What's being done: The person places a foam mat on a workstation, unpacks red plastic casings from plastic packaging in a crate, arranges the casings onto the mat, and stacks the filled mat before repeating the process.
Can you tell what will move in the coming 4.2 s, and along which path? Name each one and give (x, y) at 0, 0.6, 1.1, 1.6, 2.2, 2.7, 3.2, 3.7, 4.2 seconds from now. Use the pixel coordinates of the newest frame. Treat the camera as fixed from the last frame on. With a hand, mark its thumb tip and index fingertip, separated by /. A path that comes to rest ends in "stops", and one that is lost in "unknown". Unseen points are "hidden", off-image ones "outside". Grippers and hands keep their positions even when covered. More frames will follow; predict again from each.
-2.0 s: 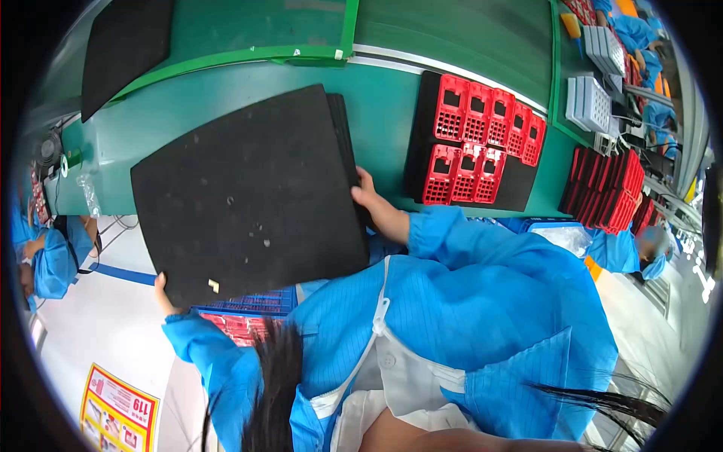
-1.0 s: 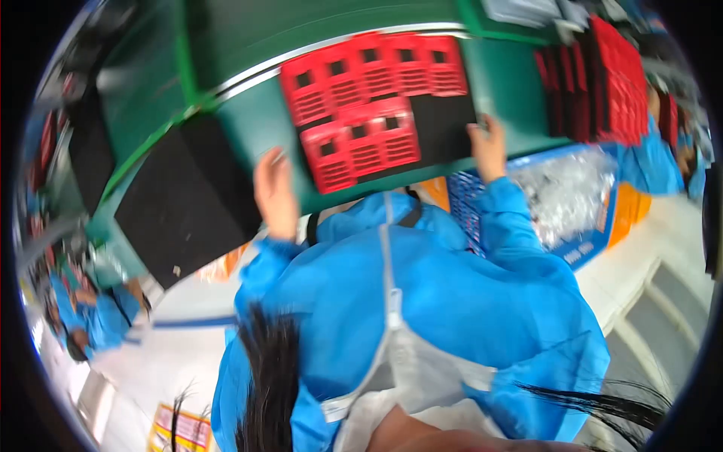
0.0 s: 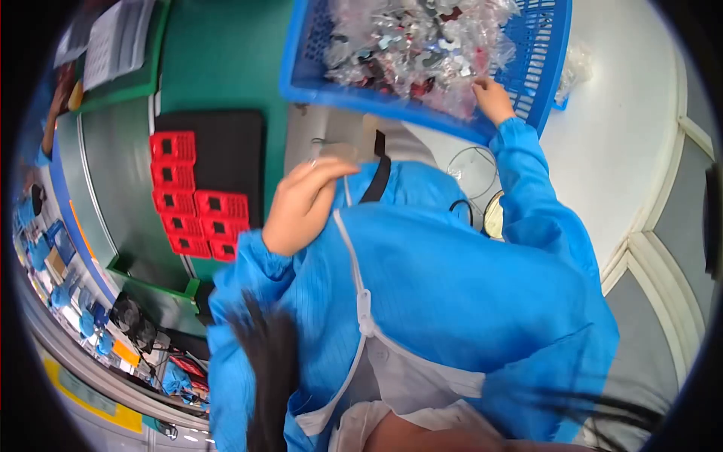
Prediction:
red plastic casing: hidden hidden hidden hidden (450, 126) (461, 141) (452, 163) (440, 145) (454, 178)
clear plastic bag: hidden hidden hidden hidden (460, 174) (482, 146) (449, 162) (439, 99) (483, 8)
left hand: (334, 177)/(350, 170) (349, 166)/(351, 151) (357, 193)/(356, 179) (373, 194)/(372, 180) (440, 104)/(448, 94) (440, 131)/(444, 102) (418, 113)/(449, 116) (439, 127)/(432, 105) (466, 184)/(468, 142)
right hand: (474, 86)/(475, 81) (403, 102)/(395, 89) (404, 96)/(403, 90) (399, 96)/(393, 82) (496, 184)/(454, 154) (490, 55)/(496, 87) (472, 159)/(441, 126) (466, 106)/(462, 45) outside

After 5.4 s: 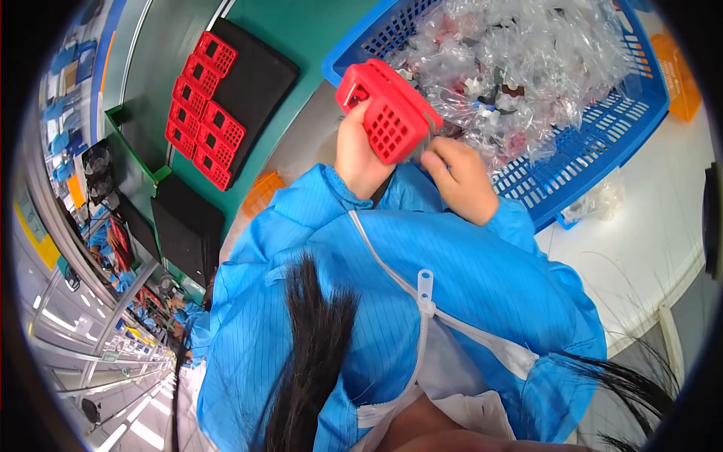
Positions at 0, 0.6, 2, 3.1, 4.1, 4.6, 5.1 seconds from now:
black foam mat with red casings: (228, 102) (228, 102) (228, 102) (228, 102) (228, 102) (228, 102) (227, 118)
red plastic casing: (386, 113) (378, 109) (343, 167) (394, 168) (261, 163) (225, 197) (221, 181)
red plastic casing: (404, 96) (391, 91) (364, 164) (406, 142) (260, 144) hidden hidden
red plastic casing: hidden hidden hidden (407, 107) (275, 108) (295, 84) (296, 78)
left hand: (371, 98)/(392, 88) (365, 97)/(386, 84) (344, 146)/(367, 139) (395, 173)/(395, 147) (259, 155)/(260, 142) (218, 199)/(220, 191) (213, 180)/(217, 171)
right hand: (427, 153)/(427, 157) (471, 138)/(467, 150) (432, 83)/(444, 81) (520, 114)/(526, 98) (261, 114)/(266, 111) (299, 64)/(306, 49) (298, 55)/(309, 46)

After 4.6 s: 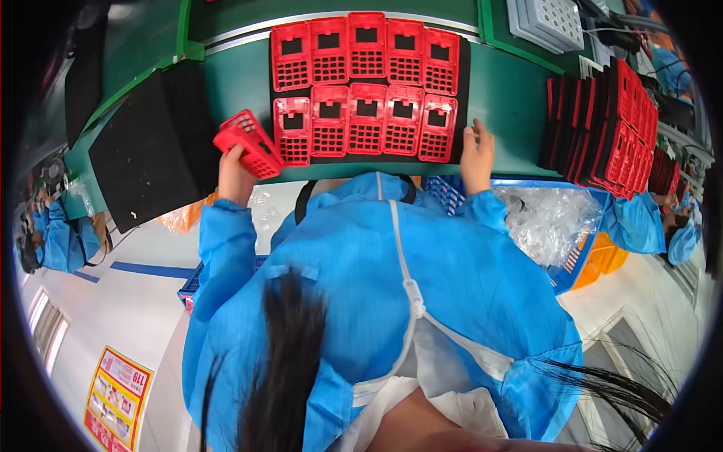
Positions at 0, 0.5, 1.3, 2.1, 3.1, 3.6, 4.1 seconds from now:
stack of black foam mats: (150, 147) (150, 147) (150, 147) (150, 147) (150, 147) (92, 202) (111, 188)
black foam mat with red casings: (367, 90) (372, 88) (377, 69) (407, 60) (588, 101) stops
red plastic casing: (249, 145) (273, 127) (275, 99) (320, 83) (161, 174) (95, 205) (96, 218)
red plastic casing: (437, 128) (444, 127) (446, 112) (484, 99) hidden hidden hidden
left hand: (240, 141)/(245, 130) (266, 118)/(273, 109) (269, 91)/(278, 79) (318, 73)/(330, 70) (158, 173)/(160, 167) (88, 204)/(90, 196) (100, 213)/(103, 204)
right hand: (467, 130)/(474, 121) (470, 121)/(473, 118) (474, 98)/(476, 92) (509, 86)/(514, 76) (187, 179)/(189, 171) (105, 184)/(112, 180) (118, 173)/(121, 166)

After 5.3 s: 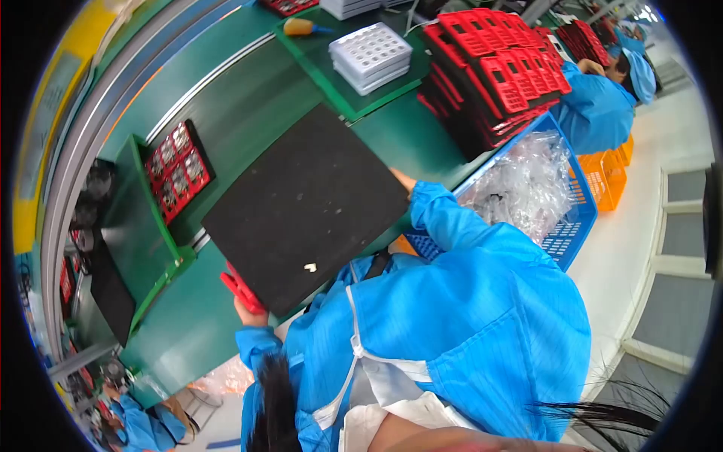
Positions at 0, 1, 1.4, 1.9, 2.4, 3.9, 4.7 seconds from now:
stack of black foam mats: (305, 207) (290, 229) stops
red plastic casing: (242, 289) (194, 319) (192, 334) (184, 341) (149, 285) (249, 100) (249, 100)
red plastic casing: hidden (218, 296) (217, 311) (218, 298) (156, 274) (310, 115) (310, 115)
red plastic casing: hidden hidden hidden hidden hidden (504, 202) (524, 199)
clear plastic bag: hidden hidden hidden hidden hidden (501, 202) (533, 200)
left hand: (238, 286)/(242, 272) (177, 329)/(168, 319) (207, 353)/(189, 342) (195, 358)/(178, 347) (157, 303)/(153, 295) (519, 186)/(515, 179) (533, 200)/(522, 196)
right hand: (366, 170)/(356, 178) (203, 309)/(204, 299) (223, 341)/(211, 331) (215, 321)/(209, 323) (163, 291)/(158, 294) (506, 194)/(509, 186) (542, 186)/(541, 188)

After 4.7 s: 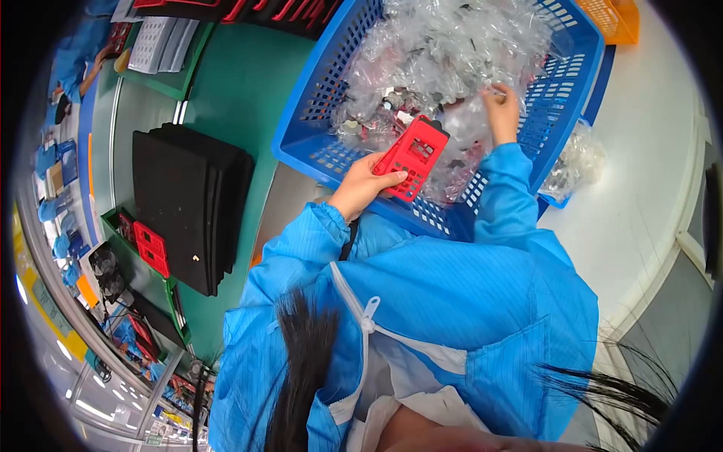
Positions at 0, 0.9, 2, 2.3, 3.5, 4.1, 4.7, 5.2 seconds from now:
red plastic casing: (145, 240) (145, 240) (175, 265) (174, 260) (160, 266) stops
red plastic casing: (411, 158) (368, 141) (155, 228) stops
red plastic casing: hidden hidden (178, 193) (180, 207) (155, 205) stops
red plastic casing: hidden hidden hidden hidden hidden (381, 116) (413, 126) (372, 166)
clear plastic bag: hidden hidden hidden hidden hidden (394, 136) (448, 100) (422, 112)
left hand: (407, 175)/(405, 157) (365, 156)/(369, 133) (193, 267)/(168, 264) (205, 261)/(179, 252) (275, 255)/(274, 244) (309, 230)/(306, 213) (408, 143)/(404, 123) (365, 165)/(355, 148)
right hand: (485, 90)/(489, 91) (442, 163)/(461, 140) (169, 197)/(162, 204) (213, 224)/(179, 217) (419, 147)/(418, 142) (380, 120)/(379, 107) (477, 58)/(467, 74) (418, 115)/(426, 131)

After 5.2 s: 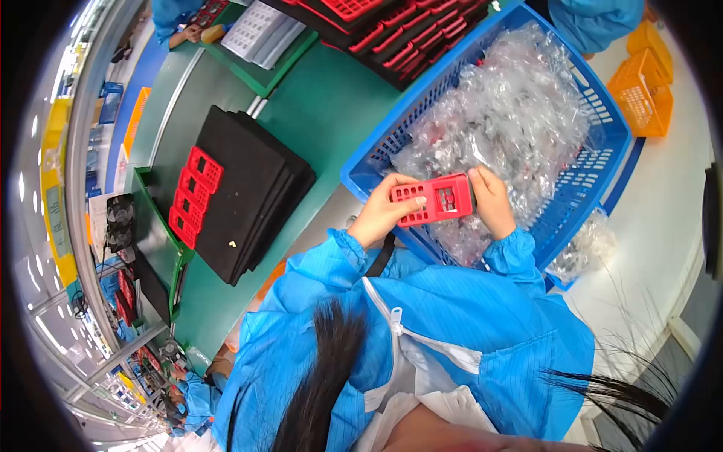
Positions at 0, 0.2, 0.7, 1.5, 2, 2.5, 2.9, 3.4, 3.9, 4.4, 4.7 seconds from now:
red plastic casing: (432, 200) (428, 191) (401, 190) (288, 227) (236, 157) (228, 129) stops
red plastic casing: hidden hidden hidden (299, 187) (288, 119) (231, 266) (221, 264) (214, 237) stops
left hand: (423, 198)/(416, 184) (416, 187)/(408, 174) (417, 190)/(403, 169) (294, 220)/(273, 200) (248, 176)/(246, 157) (251, 272)/(225, 252) (250, 282)/(234, 261) (309, 237)/(305, 221) (388, 159)/(391, 149) (387, 165)/(390, 158) (386, 167)/(389, 161)
right hand: (472, 171)/(473, 186) (482, 171)/(481, 184) (436, 194)/(432, 189) (319, 196)/(301, 194) (279, 112)/(282, 96) (249, 255)/(242, 229) (251, 265)/(244, 255) (452, 215)/(459, 209) (433, 140)/(435, 128) (429, 149)/(429, 143) (439, 237)/(436, 233)

